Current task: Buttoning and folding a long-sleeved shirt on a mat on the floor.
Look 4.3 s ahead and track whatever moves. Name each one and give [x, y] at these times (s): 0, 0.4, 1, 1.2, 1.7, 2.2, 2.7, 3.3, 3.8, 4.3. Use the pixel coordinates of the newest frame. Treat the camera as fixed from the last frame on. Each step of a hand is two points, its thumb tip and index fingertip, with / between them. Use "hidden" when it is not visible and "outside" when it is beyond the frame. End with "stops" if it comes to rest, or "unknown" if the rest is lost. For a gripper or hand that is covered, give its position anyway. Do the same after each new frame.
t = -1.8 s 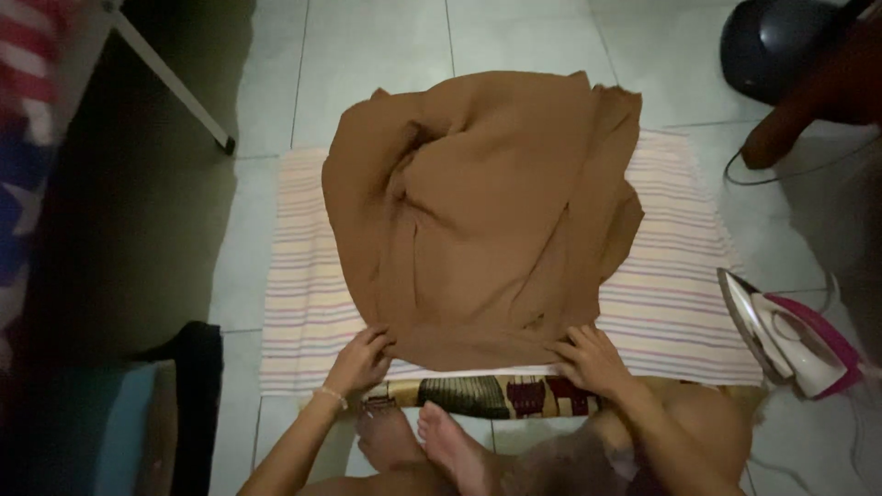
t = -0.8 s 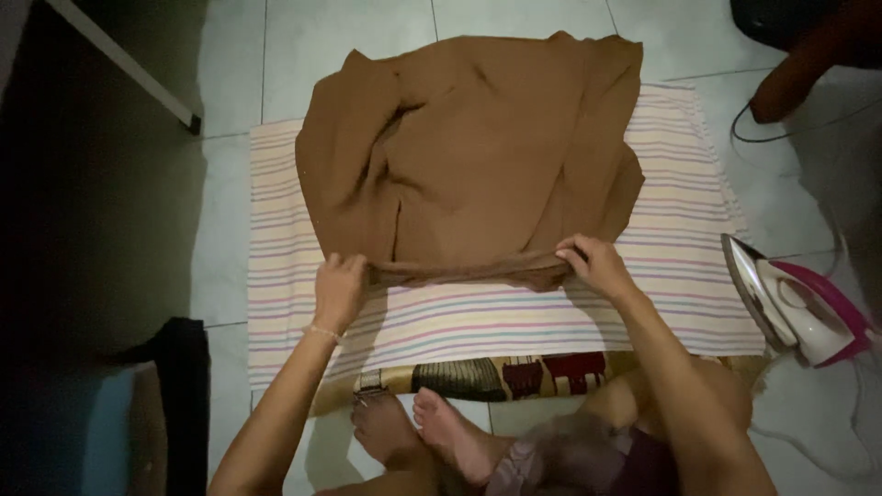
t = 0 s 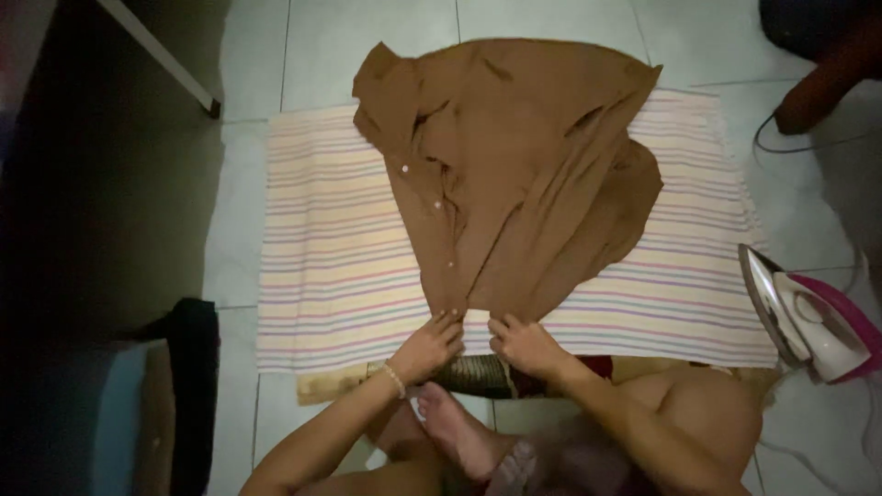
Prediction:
left hand: [454, 354]/[459, 340] [464, 344]/[449, 304] [477, 328]/[466, 317] [485, 327]/[476, 304] [483, 322]/[482, 317] [479, 312]/[468, 293] [476, 318]/[454, 287] [473, 319]/[456, 292] [471, 321]/[453, 296] [451, 306]/[444, 301]
right hand: [503, 354]/[502, 346] [515, 310]/[501, 292] [487, 323]/[502, 293] [514, 311]/[511, 299] [502, 314]/[505, 300] [505, 324]/[498, 322] [487, 311]/[482, 304] [484, 304]/[488, 295] [481, 304]/[483, 291] [478, 306]/[478, 297]

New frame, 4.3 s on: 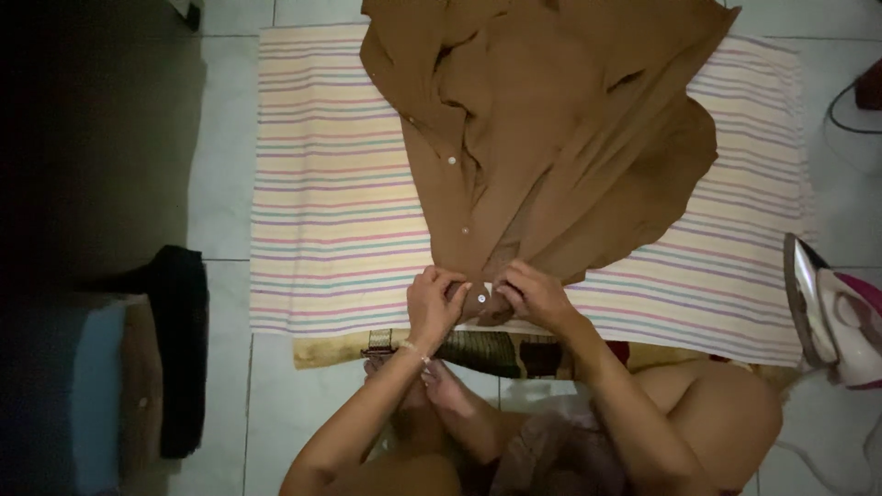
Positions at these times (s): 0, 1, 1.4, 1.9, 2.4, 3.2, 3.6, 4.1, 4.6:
left hand: [469, 285]/[461, 280] [477, 295]/[470, 288] [485, 281]/[486, 288] [493, 295]/[483, 288] [483, 290]/[480, 283] [495, 294]/[486, 288] [489, 293]/[483, 287] [483, 285]/[482, 280] [488, 292]/[485, 288]

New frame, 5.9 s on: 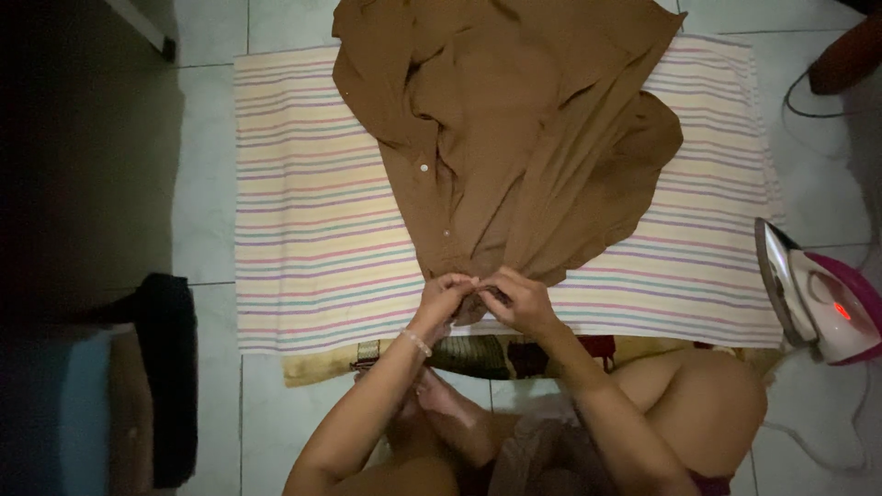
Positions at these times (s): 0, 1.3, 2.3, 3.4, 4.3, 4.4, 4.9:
brown long-sleeved shirt: [502, 132] [503, 132] [504, 132] [507, 132] [517, 153] [516, 157] [538, 145]
left hand: [473, 280]/[474, 284] [472, 284]/[473, 294] [472, 292]/[469, 289] [469, 291]/[469, 293] [486, 327]/[479, 323] [482, 338]/[477, 335] [479, 339]/[472, 334]
right hand: [482, 294]/[485, 284] [484, 289]/[480, 278] [491, 291]/[481, 285] [479, 295]/[493, 277] [516, 316]/[517, 303] [518, 318]/[518, 307] [520, 322]/[521, 308]

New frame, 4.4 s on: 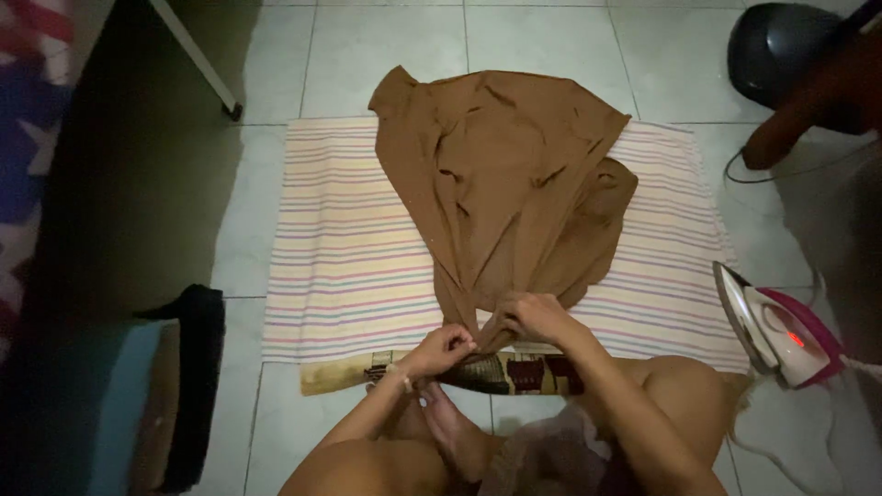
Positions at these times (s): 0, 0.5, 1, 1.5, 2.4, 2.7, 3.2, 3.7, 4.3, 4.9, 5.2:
brown long-sleeved shirt: [502, 190] [518, 181] [531, 181] [529, 179] [526, 176] [522, 176] [523, 175] [537, 174] stops
left hand: [473, 345]/[468, 344] [470, 343]/[463, 340] [461, 328]/[456, 328] [459, 339]/[455, 341] [469, 293]/[467, 283] [470, 288]/[464, 282] [474, 286]/[465, 287] [492, 279]/[482, 278] [495, 285]/[495, 288] [499, 279]/[492, 281] [493, 278]/[488, 280]
right hand: [503, 321]/[504, 313] [506, 325]/[506, 314] [525, 292]/[522, 298] [530, 303]/[525, 298] [531, 297]/[526, 289] [528, 298]/[533, 293] [525, 296]/[531, 289] [510, 305]/[505, 296] [521, 289]/[520, 281] [519, 288]/[518, 282] [514, 288]/[516, 283]

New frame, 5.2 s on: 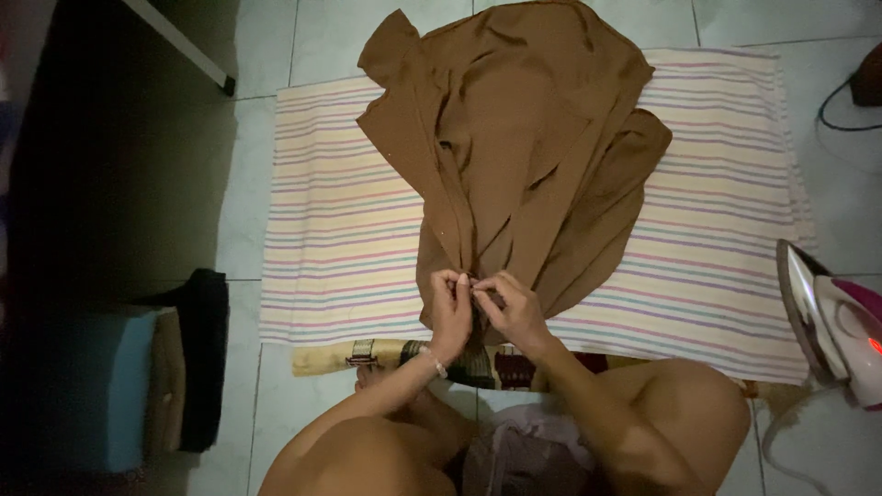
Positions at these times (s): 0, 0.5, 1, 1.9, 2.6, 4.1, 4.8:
left hand: [464, 277]/[460, 279] [466, 280]/[460, 280] [471, 281]/[465, 282] [470, 295]/[460, 291] [462, 290]/[454, 296] [467, 294]/[467, 297] [475, 298]/[473, 298]
right hand: [477, 293]/[480, 287] [481, 301]/[480, 293] [482, 300]/[485, 288] [483, 299]/[486, 293] [469, 316]/[473, 302] [484, 293]/[479, 286] [485, 293]/[480, 283]

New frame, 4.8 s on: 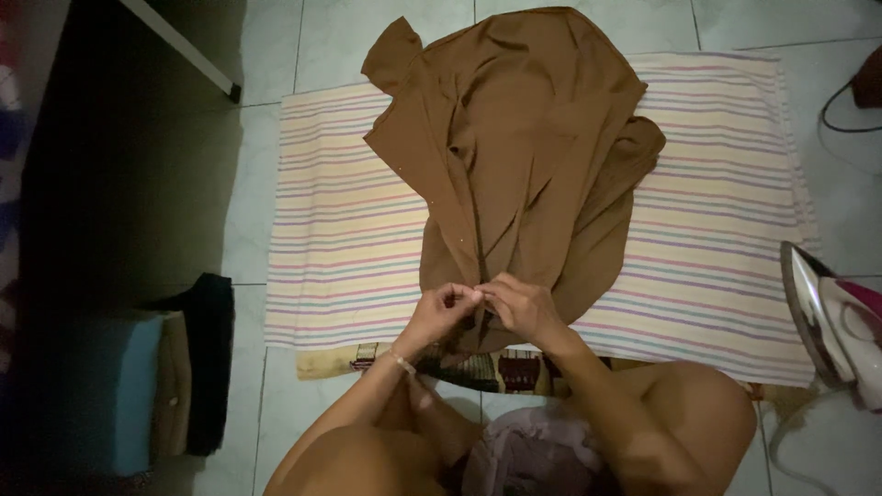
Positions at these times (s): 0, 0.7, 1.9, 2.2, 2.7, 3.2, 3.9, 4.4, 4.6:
left hand: [477, 300]/[475, 300] [471, 300]/[471, 295] [480, 301]/[478, 298] [479, 302]/[478, 298] [475, 301]/[475, 296] [475, 294]/[479, 302] [429, 302]/[444, 312] [457, 297]/[477, 303] [458, 287]/[475, 291]
right hand: [487, 295]/[481, 286] [486, 297]/[482, 290] [487, 296]/[486, 288] [487, 294]/[485, 288] [489, 293]/[486, 290] [482, 303]/[482, 290] [539, 255]/[541, 249] [557, 255]/[559, 247] [557, 256]/[559, 249]

